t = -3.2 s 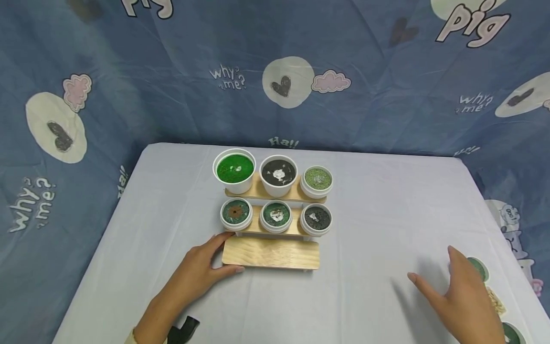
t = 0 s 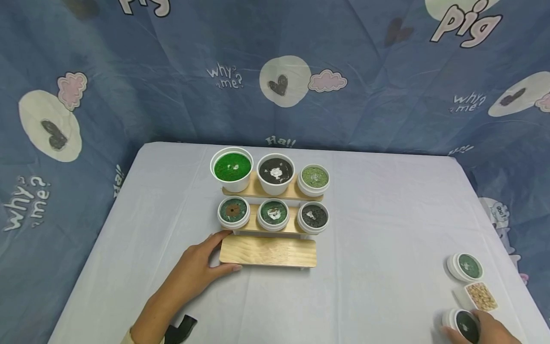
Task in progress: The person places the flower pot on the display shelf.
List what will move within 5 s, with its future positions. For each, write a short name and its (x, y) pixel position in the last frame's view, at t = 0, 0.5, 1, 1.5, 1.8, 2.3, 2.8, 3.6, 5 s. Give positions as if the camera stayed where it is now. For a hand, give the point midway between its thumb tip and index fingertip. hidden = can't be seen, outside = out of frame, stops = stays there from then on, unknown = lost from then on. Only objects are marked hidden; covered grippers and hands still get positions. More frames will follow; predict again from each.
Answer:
round white pot with dark green filling: hidden (433, 311) (402, 299) (361, 282) (331, 281) (276, 279) (241, 264) (230, 254) (230, 247)

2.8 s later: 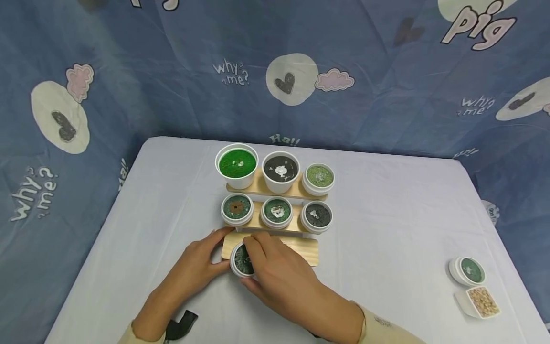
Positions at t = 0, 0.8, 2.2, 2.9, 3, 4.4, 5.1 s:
round white pot with dark green filling: (244, 261) (232, 251) (233, 244) stops
square white pot with pebbles: (479, 303) (479, 303) (479, 303) (479, 303) (479, 303) (475, 300) (440, 293)
right hand: (238, 257) (225, 249) (281, 272) (378, 253) (402, 253) (469, 311) (429, 290)

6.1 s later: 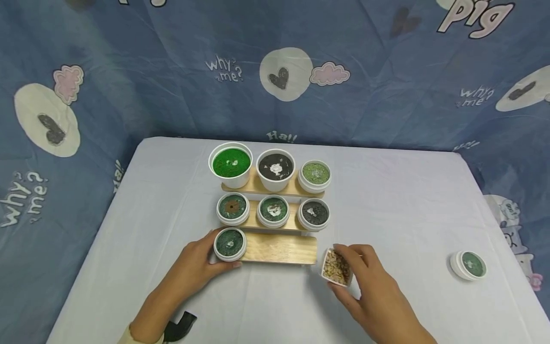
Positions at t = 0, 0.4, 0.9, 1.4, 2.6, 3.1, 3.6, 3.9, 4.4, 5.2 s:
square white pot with pebbles: (337, 268) (290, 260) (272, 249) stops
right hand: (323, 266) (283, 258) (264, 249) (264, 247) (319, 266) (360, 249) (404, 242) (427, 242) (446, 256) (459, 262)

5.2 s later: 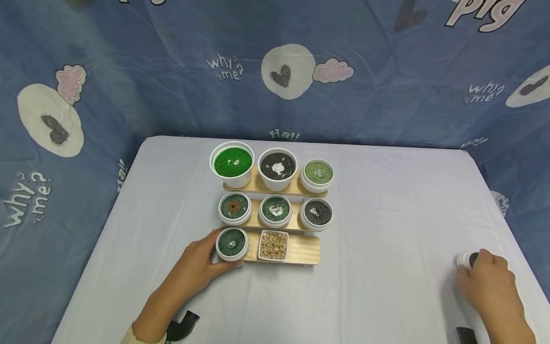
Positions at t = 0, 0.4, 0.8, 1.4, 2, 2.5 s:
round white pot with green filling: (470, 263) (467, 264) (448, 262) (414, 258) (358, 256) (318, 254)
right hand: (464, 262) (460, 261) (436, 254) (398, 253) (344, 254) (307, 252)

